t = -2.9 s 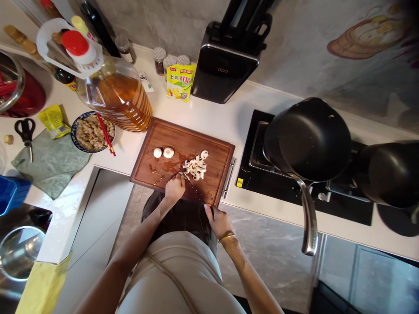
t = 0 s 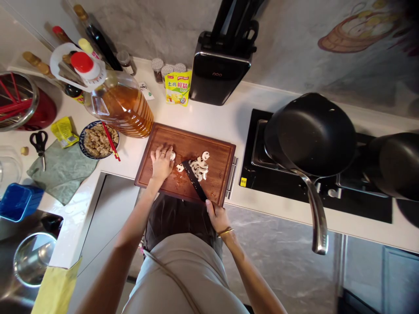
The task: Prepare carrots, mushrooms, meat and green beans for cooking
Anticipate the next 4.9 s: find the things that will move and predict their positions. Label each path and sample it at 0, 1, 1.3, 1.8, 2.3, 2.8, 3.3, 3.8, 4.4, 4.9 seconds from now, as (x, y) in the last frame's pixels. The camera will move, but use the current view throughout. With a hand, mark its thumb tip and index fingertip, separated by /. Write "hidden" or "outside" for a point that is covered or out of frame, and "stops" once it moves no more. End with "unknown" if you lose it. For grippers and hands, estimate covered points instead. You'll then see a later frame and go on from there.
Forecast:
black kitchen knife: (195, 182) (195, 185) (195, 185) (193, 179) (192, 182) (190, 178) (187, 179) (187, 179) (187, 179) (190, 172)
larger white mushroom: (171, 155) (180, 176) (181, 176) (181, 176) (181, 174) (181, 175) stops
left hand: (172, 160)/(172, 148) (181, 180)/(178, 172) (181, 179)/(180, 170) (182, 179)/(179, 172) (182, 178)/(180, 174) (181, 179)/(179, 173) stops
right hand: (208, 201)/(207, 200) (205, 202)/(208, 207) (207, 203)/(210, 209) (204, 195)/(204, 194) (201, 196)/(204, 201) (203, 195)/(202, 200) (196, 193)/(198, 196) (199, 197)/(200, 202) (197, 195)/(199, 199) (199, 189)/(198, 190)

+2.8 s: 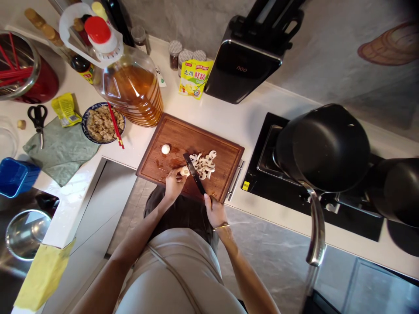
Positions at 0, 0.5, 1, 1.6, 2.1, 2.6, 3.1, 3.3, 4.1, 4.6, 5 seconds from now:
black kitchen knife: (195, 175) (191, 176) (192, 177) (191, 176) (195, 169) (193, 173) (195, 180) (195, 180) (191, 175) (193, 177) (187, 170)
left hand: (185, 176)/(184, 169) (186, 175)/(184, 169) (184, 176)/(183, 169) (184, 175)/(183, 171) (184, 177)/(184, 169) (185, 173)/(183, 176) (184, 173)/(183, 179) stops
right hand: (206, 195)/(204, 199) (199, 191)/(200, 194) (202, 196)/(202, 201) (200, 194)/(201, 198) (203, 188)/(201, 189) (202, 192)/(202, 197) (204, 196)/(208, 203) (202, 193)/(206, 200) (200, 190)/(203, 194) (205, 194)/(206, 200) (197, 187)/(199, 191)

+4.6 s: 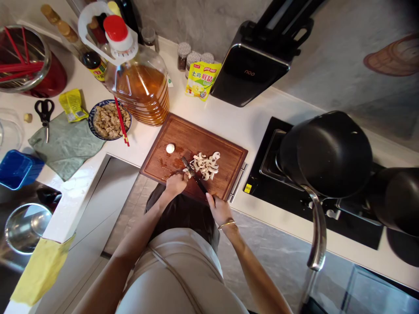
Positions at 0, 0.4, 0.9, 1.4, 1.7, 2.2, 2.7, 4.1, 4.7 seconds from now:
black kitchen knife: (196, 177) (190, 170) (196, 179) (192, 174) (193, 173) (196, 180) stops
right hand: (208, 194)/(208, 201) (200, 187)/(202, 192) (208, 196)/(208, 202) (203, 191)/(204, 196) (205, 191)/(204, 194) (207, 197)/(208, 203) (205, 195)/(207, 200) (205, 198)/(208, 205) (204, 195)/(207, 200)

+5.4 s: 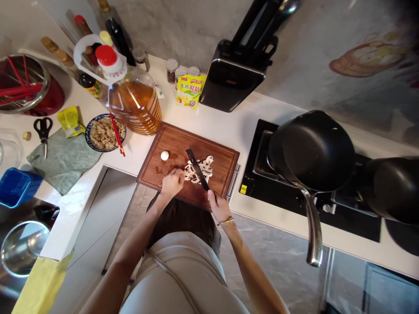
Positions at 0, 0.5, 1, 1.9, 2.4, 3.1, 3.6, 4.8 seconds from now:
black kitchen knife: (198, 171) (203, 182) (206, 190) (190, 182) (194, 176) (194, 186) (190, 178) (187, 180)
small white mushroom: (165, 155) (165, 155) (165, 155) (162, 157) (181, 176) stops
left hand: (182, 175)/(182, 175) (200, 185)/(189, 178) (208, 176)/(199, 173) (167, 161)/(166, 154) (184, 180)/(182, 172) (180, 178)/(179, 175) (180, 178)/(179, 175) (180, 178)/(177, 179)
right hand: (209, 191)/(207, 198) (208, 197)/(215, 194) (215, 204)/(221, 202) (204, 196)/(202, 208) (206, 193)/(205, 201) (204, 200)/(209, 206) (202, 194)/(203, 199) (199, 196)/(203, 203)

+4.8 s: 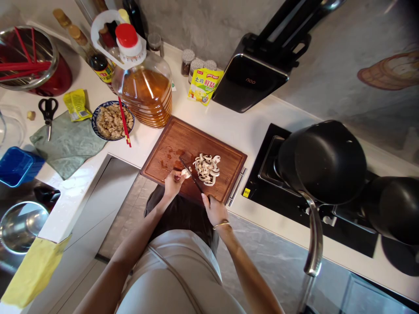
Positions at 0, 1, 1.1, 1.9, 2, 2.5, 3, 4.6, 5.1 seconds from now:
black kitchen knife: (192, 178) (191, 177) (191, 177) (194, 169) (195, 169) (194, 173) (191, 169) (190, 167) (191, 175)
right hand: (203, 195)/(206, 202) (202, 195)/(206, 202) (201, 195)/(206, 202) (203, 188)/(201, 194) (205, 188)/(202, 193) (202, 193)/(205, 200) (200, 185)/(202, 189) (200, 185)/(200, 188) (201, 192)/(204, 199)

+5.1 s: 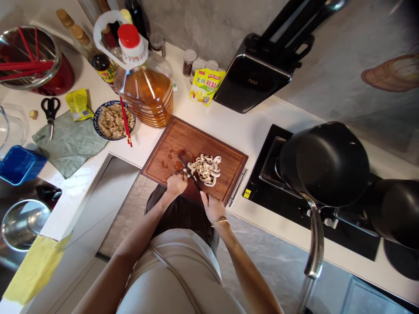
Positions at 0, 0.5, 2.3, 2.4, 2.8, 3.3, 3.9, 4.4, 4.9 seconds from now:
black kitchen knife: (192, 175) (190, 170) (189, 171) (193, 170) (199, 176) (206, 187) (215, 196) (228, 179) (226, 158)
pile of mushroom slices: (207, 169) (207, 169) (207, 169) (207, 169) (207, 169) (214, 169) (213, 170) (216, 173) (210, 172)
right hand: (202, 193)/(204, 199) (200, 187)/(200, 191) (199, 188)/(200, 193) (201, 187)/(200, 193) (208, 193)/(213, 191) (210, 198)/(214, 195) (228, 220)/(226, 218) (233, 198)/(222, 203) (234, 177)/(239, 175)

